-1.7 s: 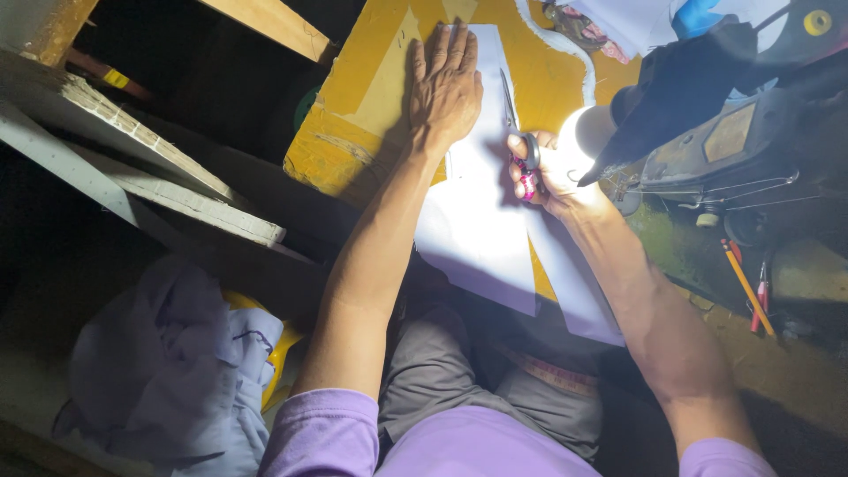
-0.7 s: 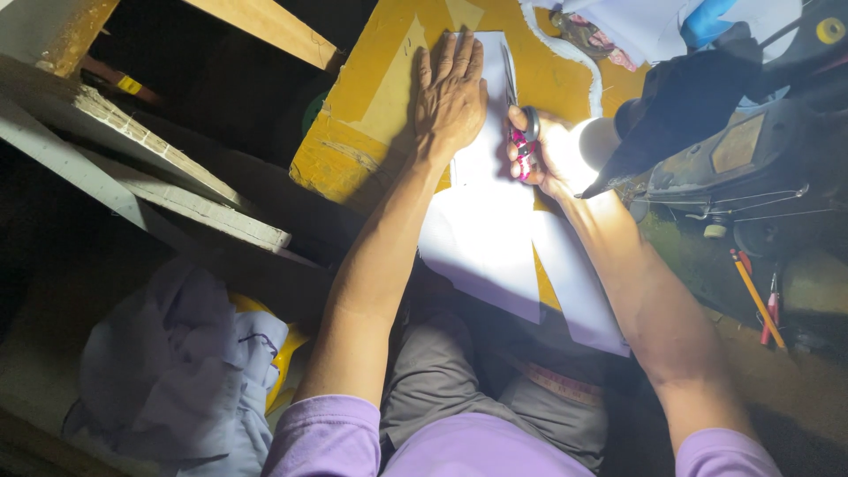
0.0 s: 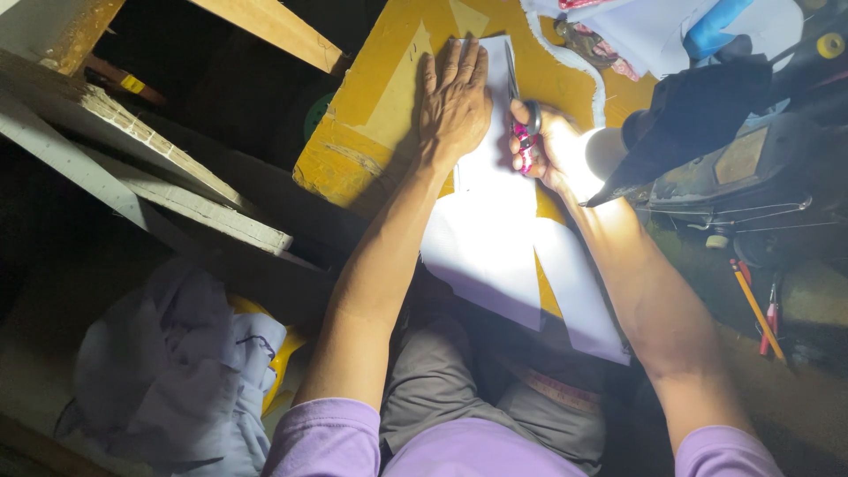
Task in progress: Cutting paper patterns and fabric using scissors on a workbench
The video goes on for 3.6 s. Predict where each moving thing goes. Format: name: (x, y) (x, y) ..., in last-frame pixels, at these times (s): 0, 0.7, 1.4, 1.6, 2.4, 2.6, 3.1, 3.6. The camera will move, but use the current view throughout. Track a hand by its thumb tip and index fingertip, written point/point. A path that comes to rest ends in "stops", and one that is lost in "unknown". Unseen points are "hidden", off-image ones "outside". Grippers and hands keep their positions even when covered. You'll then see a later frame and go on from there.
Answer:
scissors with black and pink handles: (522, 113) (519, 102) (572, 271) (593, 315) (683, 298) (687, 306) (700, 323) (700, 323)
long white fabric panel: (492, 209) (492, 209) (485, 197) (488, 201) (494, 234) (496, 246) (542, 346) (595, 440)
left hand: (489, 93)/(484, 47) (490, 94)/(487, 47) (451, 56)/(464, 53) (457, 66)/(466, 50) (450, 113)/(459, 126) (447, 128)/(466, 144) (546, 251)/(563, 239) (635, 356)/(598, 318)
right hand: (512, 100)/(514, 123) (503, 93)/(511, 104) (591, 319)/(586, 277) (619, 362)/(608, 321) (672, 347)/(693, 314) (675, 340)/(700, 306) (524, 351)/(608, 278) (589, 326)/(626, 304)

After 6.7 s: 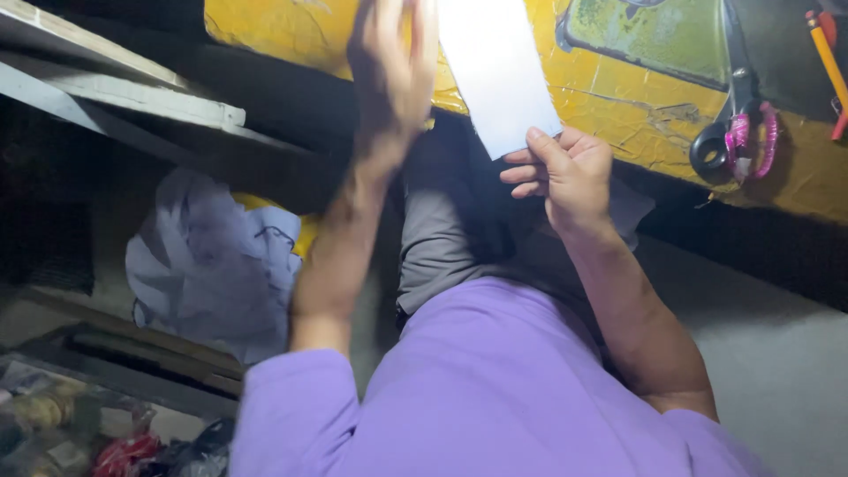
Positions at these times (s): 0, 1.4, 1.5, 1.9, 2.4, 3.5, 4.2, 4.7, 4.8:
scissors with black and pink handles: (742, 99) (742, 99) (742, 99) (742, 99) (733, 99) (546, 240) (535, 215) stops
long white fabric panel: (493, 60) (475, 22) (473, 20) (471, 20) (480, 50) (462, 66) (460, 73) stops
left hand: (416, 38)/(418, 65) (474, 131)/(496, 120) (476, 131)/(497, 120) (467, 128)/(497, 130) (495, 139)/(494, 149) (507, 154)/(500, 162) stops
right hand: (529, 131)/(528, 148) (530, 107)/(539, 128) (531, 107)/(541, 129) (523, 118)/(530, 133) (713, 162)/(734, 138) (540, 292)/(540, 254) (519, 254)/(522, 222) (515, 256)/(521, 226) (515, 258)/(521, 229)

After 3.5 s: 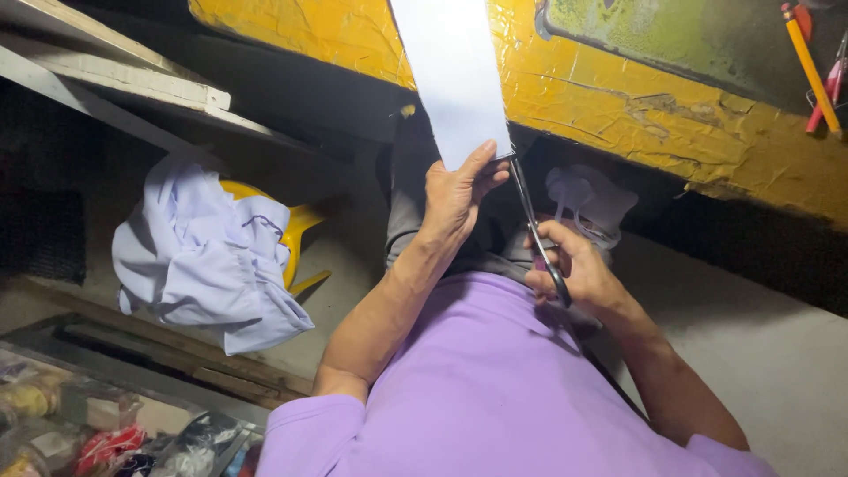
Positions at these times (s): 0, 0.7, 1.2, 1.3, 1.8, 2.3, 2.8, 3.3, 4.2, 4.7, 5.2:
scissors with black and pink handles: (534, 232) (521, 205) (520, 204) (518, 207) (515, 206) (510, 203) (509, 203) (506, 197) (500, 189) (495, 174) (492, 164)
long white fabric panel: (450, 53) (449, 60) (449, 62) (449, 62) (448, 68) (446, 67) (441, 60) (438, 54) (435, 38) stops
left hand: (495, 142)/(488, 151) (498, 143)/(489, 152) (497, 144)/(490, 153) (497, 145)/(490, 154) (494, 152)/(486, 162) (489, 158)/(482, 165) (467, 141)/(465, 142) (479, 137)/(467, 139) (482, 152)/(473, 151) (483, 162)/(473, 160) (486, 169)/(476, 166)
right hand: (525, 281)/(527, 244) (504, 243)/(509, 211) (501, 245)/(508, 216) (501, 246)/(508, 218) (495, 247)/(505, 220) (489, 242)/(497, 214) (492, 240)/(499, 216) (487, 234)/(494, 207) (481, 226)/(490, 207) (476, 212)/(486, 196) (473, 199)/(484, 186)

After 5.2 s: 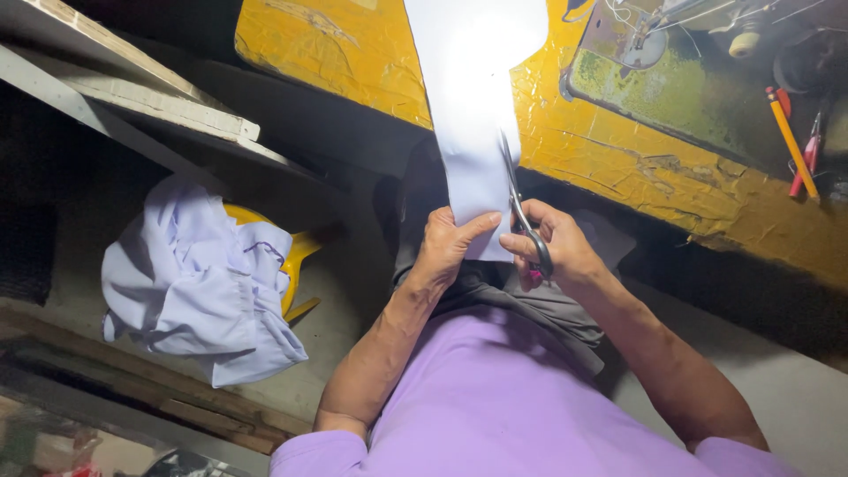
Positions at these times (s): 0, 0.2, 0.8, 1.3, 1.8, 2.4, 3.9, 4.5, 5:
scissors with black and pink handles: (519, 212) (519, 213) (513, 200) (507, 191) (502, 179) (496, 164) (484, 92) (483, 71) (478, 49)
long white fabric panel: (468, 95) (469, 94) (466, 99) (460, 99) (458, 103) (454, 98) (445, 92) (442, 91) (448, 99)
left hand: (510, 215)/(498, 211) (507, 219)/(496, 215) (506, 225)/(494, 224) (502, 233)/(491, 229) (498, 237)/(487, 231) (492, 244)/(482, 240) (488, 252)/(477, 245) (492, 258)/(483, 251) (492, 261)/(483, 257)
right hand: (500, 243)/(507, 231) (500, 248)/(507, 234) (495, 232)/(501, 222) (489, 220)/(494, 212) (481, 203)/(487, 198) (476, 184)/(485, 182) (462, 101)/(473, 123) (453, 76)/(465, 100) (452, 46)/(462, 78)

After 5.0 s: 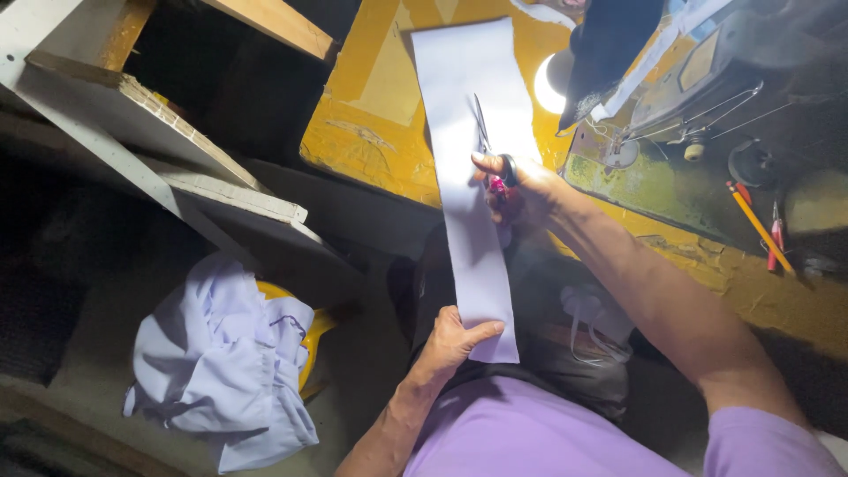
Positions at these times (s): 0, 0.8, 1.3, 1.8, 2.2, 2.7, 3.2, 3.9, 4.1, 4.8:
scissors with black and pink handles: (490, 156) (487, 142) (484, 129) (481, 118) (477, 109) (472, 87) (468, 76) (466, 75) (475, 86) (706, 246)
long white fabric panel: (465, 192) (464, 195) (465, 196) (464, 195) (464, 194) (464, 195) (461, 197) (458, 197) (456, 195) (443, 180)
left hand: (509, 329)/(500, 326) (506, 331)/(497, 328) (507, 332)/(498, 328) (502, 329)/(496, 324) (499, 327)/(497, 321) (497, 326)/(495, 322) (494, 325)/(490, 324) (489, 327)/(488, 323) (487, 327)/(486, 318) (421, 235)/(418, 220)
right hand: (471, 155)/(477, 177) (469, 140)/(477, 158) (465, 128)/(476, 148) (463, 118)/(477, 137) (458, 110)/(475, 124) (454, 87)/(468, 110) (450, 75)/(463, 98) (446, 70)/(464, 88) (451, 96)/(471, 105) (691, 278)/(717, 272)

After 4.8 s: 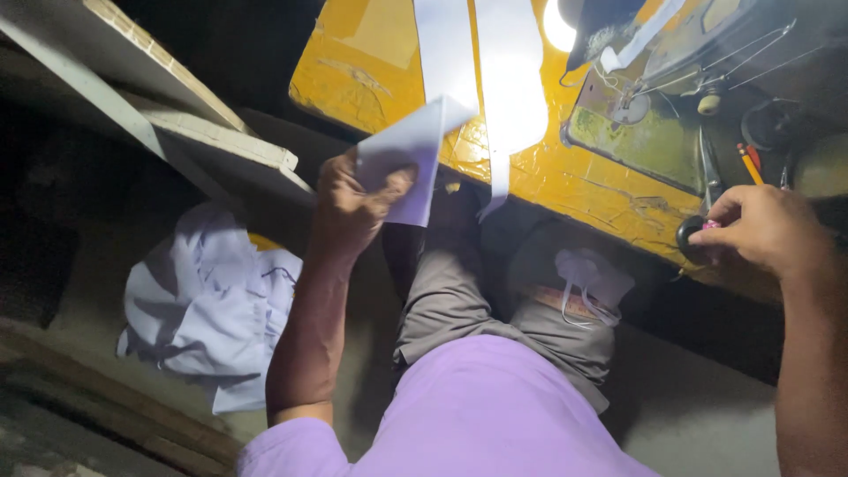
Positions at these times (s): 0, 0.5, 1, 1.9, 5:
scissors with black and pink handles: (709, 205) (723, 219) stops
long white fabric panel: (437, 117) (310, 306) (281, 349) (363, 311) (454, 349)
tapered white fabric offcut: (591, 278) (591, 278) (591, 278) (719, 335) hidden
curved white fabric offcut: (511, 86) (518, 198) (602, 299) (691, 352) hidden
measuring tape: (567, 302) (567, 302) (567, 302) (567, 302) outside
left hand: (412, 176)/(409, 161) (271, 407)/(252, 395) (265, 394)/(238, 377) (366, 337)/(339, 312) (465, 361)/(461, 345)
right hand: (689, 240)/(716, 235) (544, 222)/(558, 190) (741, 372)/(709, 364) (739, 368)/(747, 358) outside

